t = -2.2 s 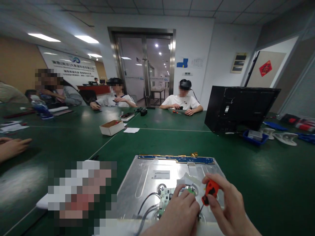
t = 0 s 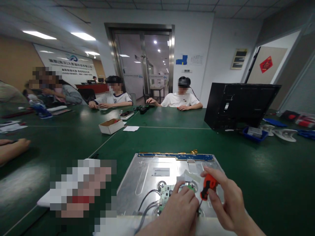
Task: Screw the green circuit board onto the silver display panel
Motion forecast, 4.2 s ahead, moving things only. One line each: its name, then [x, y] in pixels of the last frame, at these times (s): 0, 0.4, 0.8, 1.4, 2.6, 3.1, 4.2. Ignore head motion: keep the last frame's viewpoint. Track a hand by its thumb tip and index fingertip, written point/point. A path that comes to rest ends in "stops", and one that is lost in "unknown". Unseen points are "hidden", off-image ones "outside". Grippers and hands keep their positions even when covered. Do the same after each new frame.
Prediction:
left hand: [195, 217]/[197, 210] [195, 218]/[198, 208] [195, 217]/[197, 209] [198, 218]/[195, 210] [197, 214]/[198, 206] [196, 213]/[196, 207] [200, 211]/[196, 207]
right hand: [211, 188]/[205, 170] [205, 188]/[203, 175] [212, 187]/[204, 173] [212, 189]/[203, 172] [205, 188]/[204, 178] [210, 187]/[205, 173] [209, 188]/[202, 172]

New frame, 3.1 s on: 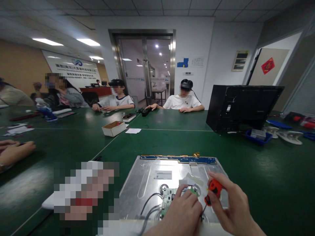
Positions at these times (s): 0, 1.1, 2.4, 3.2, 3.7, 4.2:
right hand: [214, 191]/[208, 176] [213, 192]/[206, 175] [212, 190]/[209, 177] [209, 191]/[213, 178] [212, 192]/[214, 180] [210, 193]/[214, 182]

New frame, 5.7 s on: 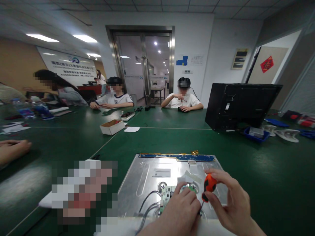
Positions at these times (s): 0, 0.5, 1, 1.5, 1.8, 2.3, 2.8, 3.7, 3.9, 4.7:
left hand: [196, 219]/[198, 212] [198, 217]/[198, 210] [199, 216]/[199, 207] [200, 214]/[199, 208] [201, 213]/[199, 207] [201, 217]/[197, 209] [201, 217]/[199, 208] [200, 218]/[197, 209] [199, 217]/[198, 209] [198, 216]/[198, 209]
right hand: [210, 191]/[210, 178] [214, 192]/[211, 179] [208, 187]/[210, 178] [209, 186]/[211, 173] [211, 187]/[210, 173] [211, 184]/[204, 173] [209, 186]/[210, 173] [212, 185]/[208, 174] [207, 184]/[211, 173] [208, 184]/[211, 175]

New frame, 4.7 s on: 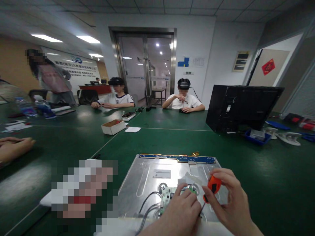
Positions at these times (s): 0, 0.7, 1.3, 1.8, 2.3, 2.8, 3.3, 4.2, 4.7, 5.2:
orange and black screwdriver: [211, 191] [210, 192] [211, 192] [205, 187] [210, 190] [210, 189] [206, 187] [209, 192] stops
right hand: [208, 186]/[211, 177] [208, 187]/[209, 179] [208, 189]/[213, 177] [213, 188]/[206, 174] [210, 187]/[211, 173] [208, 186]/[212, 174] [213, 189]/[207, 174] [211, 192]/[210, 178] [210, 192]/[208, 177] [210, 195]/[209, 177]

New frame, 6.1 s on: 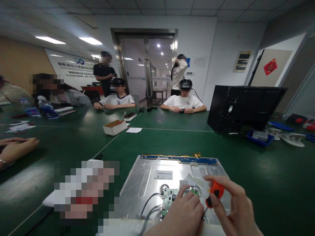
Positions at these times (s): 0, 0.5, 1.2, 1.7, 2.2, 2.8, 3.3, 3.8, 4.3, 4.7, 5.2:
left hand: [205, 217]/[201, 211] [205, 214]/[201, 210] [205, 218]/[201, 210] [202, 220]/[202, 210] [201, 226]/[203, 214] [202, 222]/[204, 210] [202, 221]/[202, 213] [206, 222]/[202, 211] [207, 218]/[202, 210] stops
right hand: [213, 198]/[212, 181] [210, 195]/[213, 180] [211, 194]/[213, 183] [212, 192]/[212, 180] [211, 193]/[209, 179] [214, 194]/[207, 177] [213, 195]/[211, 181] [216, 195]/[209, 179] [213, 195]/[211, 182] [213, 195]/[210, 180] [218, 196]/[209, 180]

